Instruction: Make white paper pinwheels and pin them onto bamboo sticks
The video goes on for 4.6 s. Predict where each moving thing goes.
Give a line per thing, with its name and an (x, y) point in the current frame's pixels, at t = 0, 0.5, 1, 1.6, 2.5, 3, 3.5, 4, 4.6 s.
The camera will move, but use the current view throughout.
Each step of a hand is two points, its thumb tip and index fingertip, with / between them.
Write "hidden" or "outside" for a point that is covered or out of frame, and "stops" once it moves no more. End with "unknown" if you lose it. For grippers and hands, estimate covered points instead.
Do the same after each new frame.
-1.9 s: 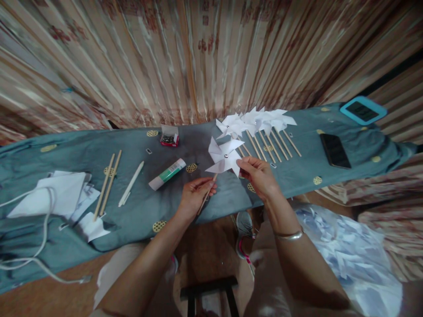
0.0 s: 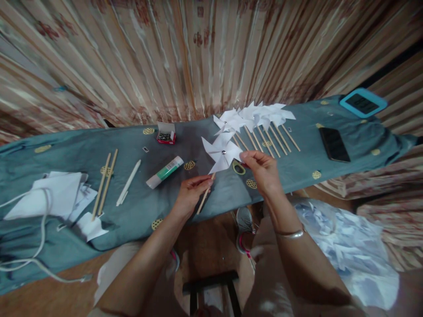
right hand: (240, 154)/(241, 158) (235, 158)/(237, 163) (222, 163)/(227, 170) (232, 152)/(229, 160) (236, 153)/(236, 158) (228, 159)/(228, 162) (246, 149)/(246, 150) (241, 151)/(242, 155) (236, 154)/(239, 161)

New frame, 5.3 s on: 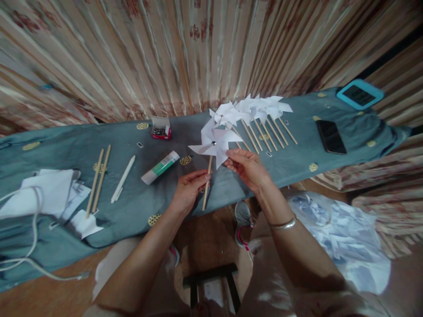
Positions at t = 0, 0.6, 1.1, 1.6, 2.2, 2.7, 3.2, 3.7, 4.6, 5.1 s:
white paper pinwheel on a bamboo stick: (213, 146) (212, 146) (217, 149) (217, 148) (214, 147) (212, 146) (211, 145) (207, 143) (223, 154) (215, 147)
left hand: (214, 176)/(210, 172) (214, 176)/(209, 172) (217, 179)/(212, 175) (216, 179)/(212, 175) (215, 177)/(211, 173) (214, 176)/(209, 172) (214, 176)/(209, 173) (210, 173)/(204, 170) (219, 182)/(216, 180) (216, 176)/(212, 174)
right hand: (225, 152)/(228, 155) (218, 157)/(221, 160) (238, 139)/(235, 147) (233, 145)/(236, 152) (228, 149)/(232, 157) (221, 153)/(225, 157) (219, 154)/(222, 159) (219, 151)/(220, 161) (237, 140)/(238, 146) (229, 141)/(232, 148)

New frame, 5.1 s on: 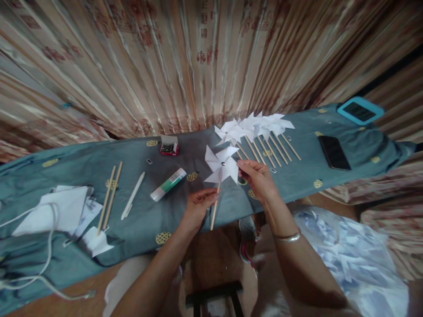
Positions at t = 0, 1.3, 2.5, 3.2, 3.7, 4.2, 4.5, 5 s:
white paper pinwheel on a bamboo stick: (222, 166) (215, 163) (195, 154) (200, 138) (228, 123) (226, 132) (224, 134) (222, 137)
left hand: (223, 196)/(219, 192) (221, 192)/(217, 188) (208, 182)/(204, 178) (205, 180)/(202, 176) (233, 190)/(240, 183) (240, 191)/(241, 191) (226, 197)/(228, 197) (223, 200)/(228, 198)
right hand: (236, 162)/(238, 167) (224, 168)/(227, 173) (202, 192)/(209, 197) (216, 180)/(219, 185) (238, 161)/(238, 167) (241, 163)/(241, 166) (239, 164)/(239, 166) (238, 165)/(239, 167)

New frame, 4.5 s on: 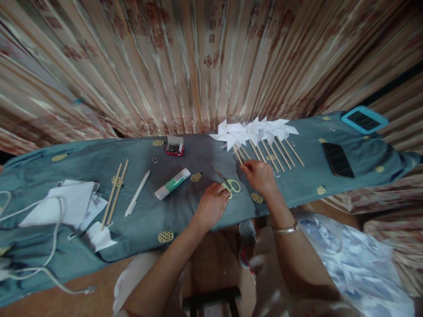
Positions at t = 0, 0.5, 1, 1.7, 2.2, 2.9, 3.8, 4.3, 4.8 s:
left hand: (229, 199)/(231, 199) (226, 201)/(231, 200) (227, 201)/(231, 199) (227, 201)/(231, 199) (225, 200)/(230, 197) (225, 201)/(230, 198) (240, 251)/(244, 253) unknown
right hand: (243, 167)/(243, 169) (242, 167)/(243, 170) (240, 168)/(242, 170) (239, 166)/(240, 171) (239, 166)/(239, 170) (239, 167)/(241, 169) (212, 187)/(212, 190) (205, 197)/(205, 200) (205, 198)/(205, 201)

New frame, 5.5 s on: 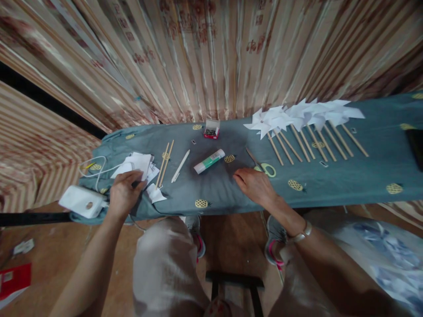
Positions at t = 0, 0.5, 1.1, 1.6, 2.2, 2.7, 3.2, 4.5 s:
folded white paper triangle: (135, 167) (135, 167) (134, 167) (141, 167) (221, 162) (238, 177) (239, 181) (236, 185)
left hand: (144, 179)/(142, 175) (139, 177)/(140, 177) (140, 176)/(137, 178) (132, 171)/(131, 172) (218, 178)/(218, 178) (241, 196)/(243, 193) (238, 192)/(238, 187) (228, 191)/(231, 185)
right hand: (236, 176)/(235, 179) (236, 176)/(235, 179) (236, 176)/(235, 179) (236, 176)/(235, 179) (244, 175)/(241, 177) (261, 180)/(258, 176) (245, 192)/(243, 194) (245, 185)/(242, 186)

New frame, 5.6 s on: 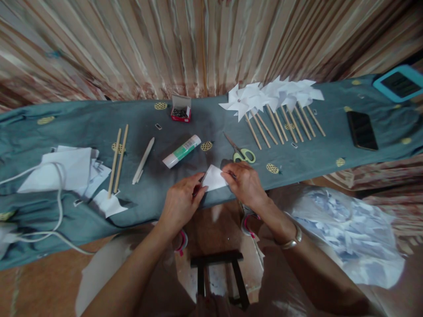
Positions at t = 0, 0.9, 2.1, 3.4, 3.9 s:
left hand: (206, 186)/(204, 176) (218, 199)/(222, 183) (219, 204)/(222, 184) (190, 216)/(197, 196) (202, 201)/(204, 179)
right hand: (222, 173)/(222, 177) (222, 172)/(222, 176) (222, 172)/(221, 176) (238, 175)/(237, 160) (229, 177)/(228, 177)

